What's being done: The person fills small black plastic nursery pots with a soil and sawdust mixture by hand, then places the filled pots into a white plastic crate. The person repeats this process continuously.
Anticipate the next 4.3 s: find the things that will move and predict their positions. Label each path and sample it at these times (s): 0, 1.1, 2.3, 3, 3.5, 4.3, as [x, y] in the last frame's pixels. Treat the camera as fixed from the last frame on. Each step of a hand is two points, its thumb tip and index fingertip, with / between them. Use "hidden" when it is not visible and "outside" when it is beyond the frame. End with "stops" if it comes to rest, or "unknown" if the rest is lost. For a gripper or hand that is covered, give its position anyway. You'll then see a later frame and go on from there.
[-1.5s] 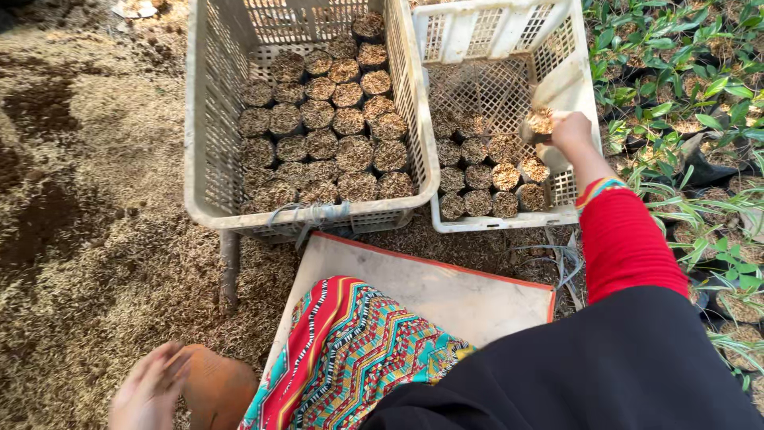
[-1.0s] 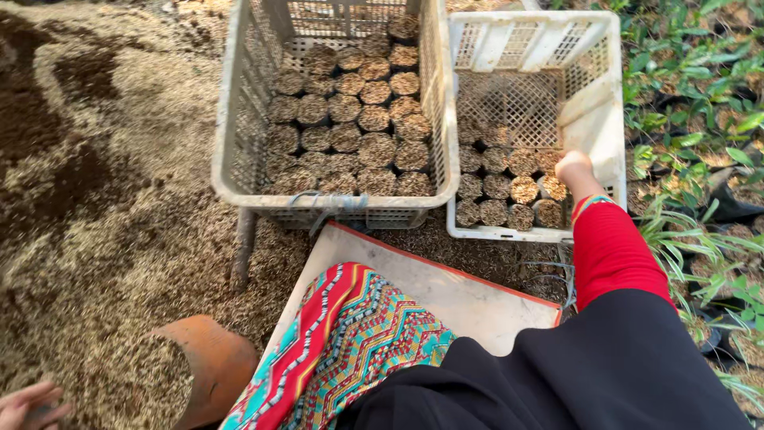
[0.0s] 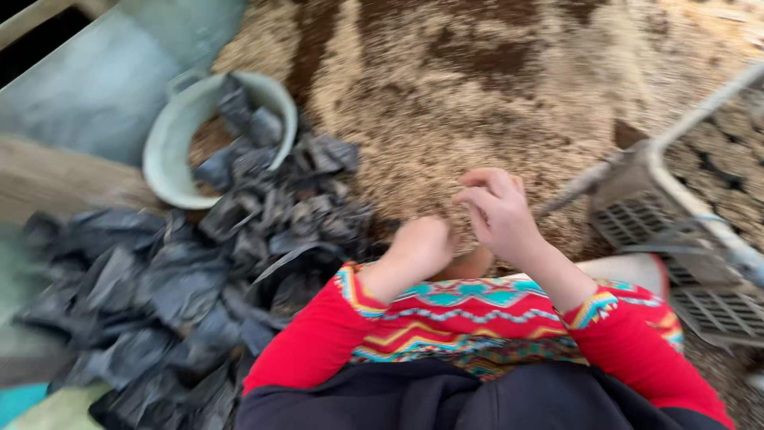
small black plastic nursery pot: hidden hidden hidden [309, 217] [340, 170] [306, 198]
left hand: [455, 241]/[444, 242] [379, 224]/[379, 224] [296, 203]/[297, 203] [286, 188]/[286, 189] [286, 190]/[286, 192] [290, 188]/[284, 186]
right hand: [473, 205]/[462, 201] [496, 212]/[488, 206] [414, 205]/[407, 200] [325, 243]/[318, 207] [352, 175]/[353, 175] [367, 196]/[361, 193]

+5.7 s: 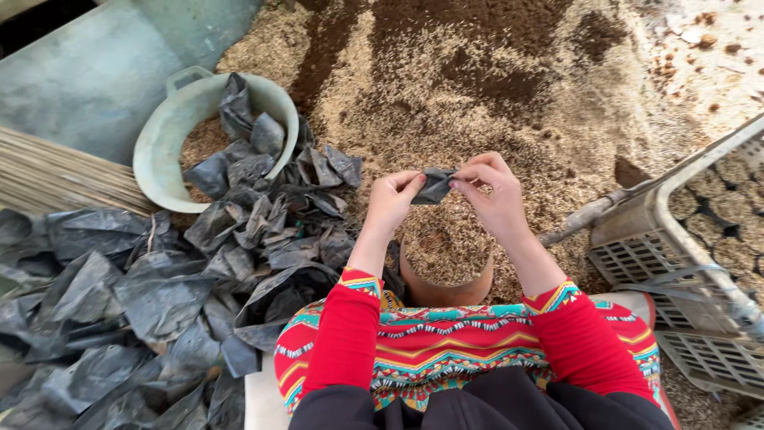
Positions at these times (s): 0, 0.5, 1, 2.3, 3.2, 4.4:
small black plastic nursery pot: [433, 185] [417, 197] [425, 194] [433, 201] [452, 215] [449, 212]
left hand: [423, 178]/[425, 176] [426, 190]/[420, 187] [416, 194]/[411, 190] [426, 199]/[433, 193] [445, 208]/[446, 193] [438, 210]/[449, 193]
right hand: [454, 185]/[455, 176] [450, 209]/[436, 203] [448, 206]/[430, 198] [469, 208]/[463, 185] [449, 174]/[443, 164] [462, 219]/[462, 202]

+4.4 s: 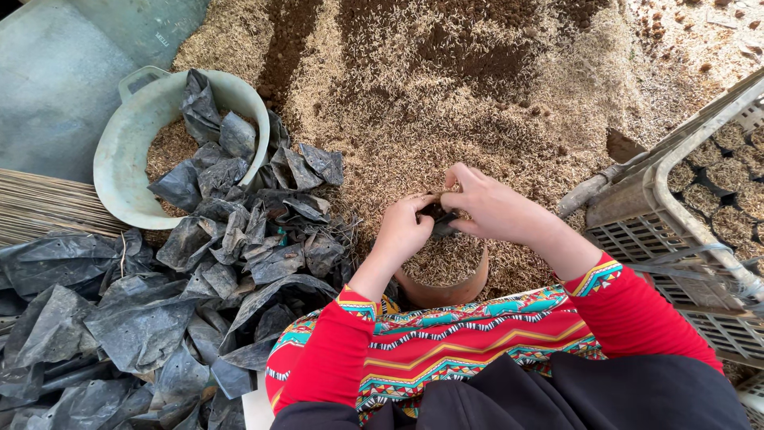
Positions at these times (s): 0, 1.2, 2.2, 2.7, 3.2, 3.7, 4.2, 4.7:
small black plastic nursery pot: [438, 220] [441, 218] [440, 221] [430, 220] [427, 229] [426, 227] [423, 233] [427, 236]
left hand: [426, 216]/[437, 196] [428, 213]/[439, 201] [425, 213]/[443, 200] [417, 208]/[427, 197] [411, 216]/[425, 195] [413, 231]/[423, 218] [415, 233]/[415, 230] [411, 223]/[417, 218]
right hand: [452, 228]/[452, 209] [452, 186]/[447, 178] [435, 204]/[430, 188] [431, 188]/[421, 175] [453, 230]/[434, 231] [454, 268]/[445, 235] [428, 219]/[424, 196] [454, 232]/[432, 235]

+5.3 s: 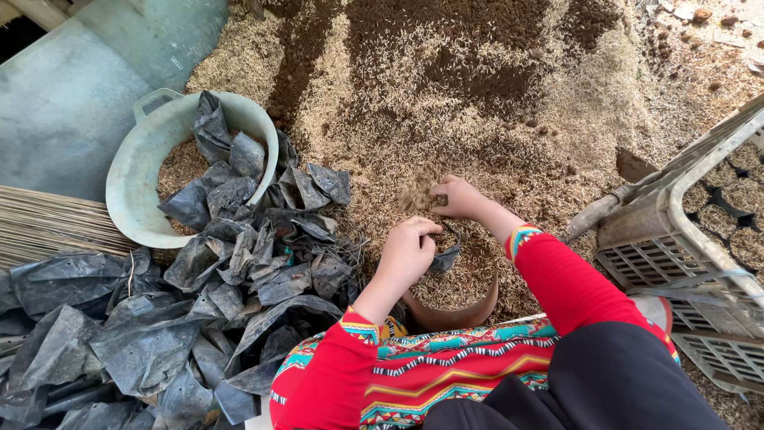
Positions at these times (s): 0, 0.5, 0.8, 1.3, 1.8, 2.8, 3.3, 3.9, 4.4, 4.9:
small black plastic nursery pot: [444, 248] [440, 250] [437, 251] [443, 257] [437, 257] [429, 259] [433, 256] [434, 255] [430, 258] [429, 263]
left hand: [426, 237]/[439, 231] [426, 246]/[431, 237] [425, 247]/[434, 234] [433, 255]/[429, 250] [450, 265]/[440, 265] [416, 232]/[418, 227] [415, 236]/[414, 234] [420, 253]/[410, 271] [412, 250]/[412, 264] [413, 252]/[413, 268]
right hand: [430, 212]/[429, 190] [434, 229]/[420, 211] [444, 243]/[431, 233] [483, 212]/[484, 206] [438, 216]/[446, 204] [433, 251]/[428, 247] [458, 222]/[449, 211] [437, 221]/[437, 210] [432, 255]/[418, 237] [439, 260]/[426, 242]

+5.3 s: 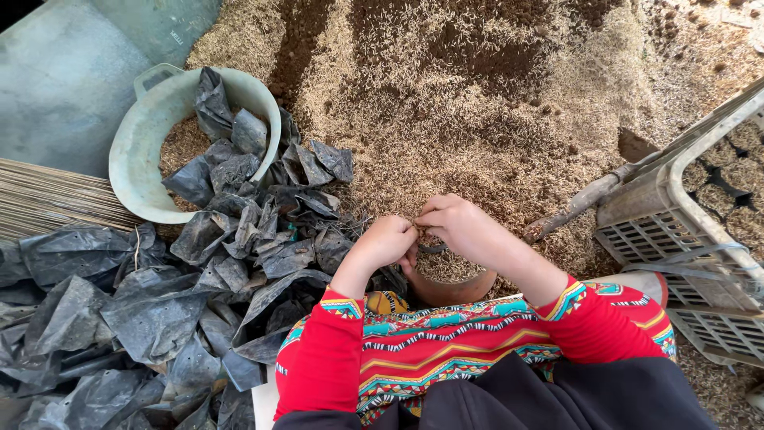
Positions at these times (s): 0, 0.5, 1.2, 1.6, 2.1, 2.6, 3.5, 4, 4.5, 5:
left hand: [413, 233]/[415, 251] [414, 237]/[413, 258] [423, 220]/[421, 216] [418, 218]/[413, 219] [414, 238]/[409, 247] [410, 235]/[410, 248] [414, 234]/[411, 251] [417, 235]/[414, 253] [417, 228]/[417, 243] [419, 229]/[415, 251]
right hand: [430, 232]/[417, 220] [435, 261]/[427, 249] [467, 237]/[457, 210] [466, 235]/[462, 219] [431, 233]/[423, 215] [449, 220]/[432, 213] [426, 237]/[420, 230] [437, 250]/[424, 241] [431, 232]/[420, 225] [450, 226]/[436, 216]

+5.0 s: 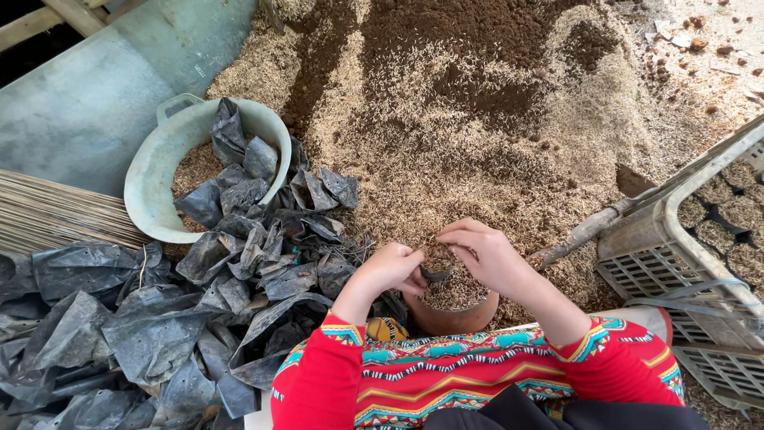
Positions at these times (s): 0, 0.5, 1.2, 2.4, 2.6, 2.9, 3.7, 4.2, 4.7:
small black plastic nursery pot: [436, 262] [431, 267] [433, 270] [436, 263] [441, 264] [441, 263] [437, 256] [661, 288] outside
left hand: [422, 253]/[418, 275] [422, 252]/[423, 270] [424, 262]/[423, 282] [431, 242]/[430, 249] [436, 247]/[421, 241] [430, 246]/[427, 236] [422, 239]/[426, 232] [409, 237]/[408, 250] [386, 217]/[387, 224]
right hand: [453, 251]/[440, 241] [438, 269]/[429, 256] [440, 262]/[426, 252] [444, 248]/[448, 254] [449, 246]/[452, 253] [449, 248]/[452, 252] [448, 236]/[446, 243] [699, 290]/[670, 291] outside

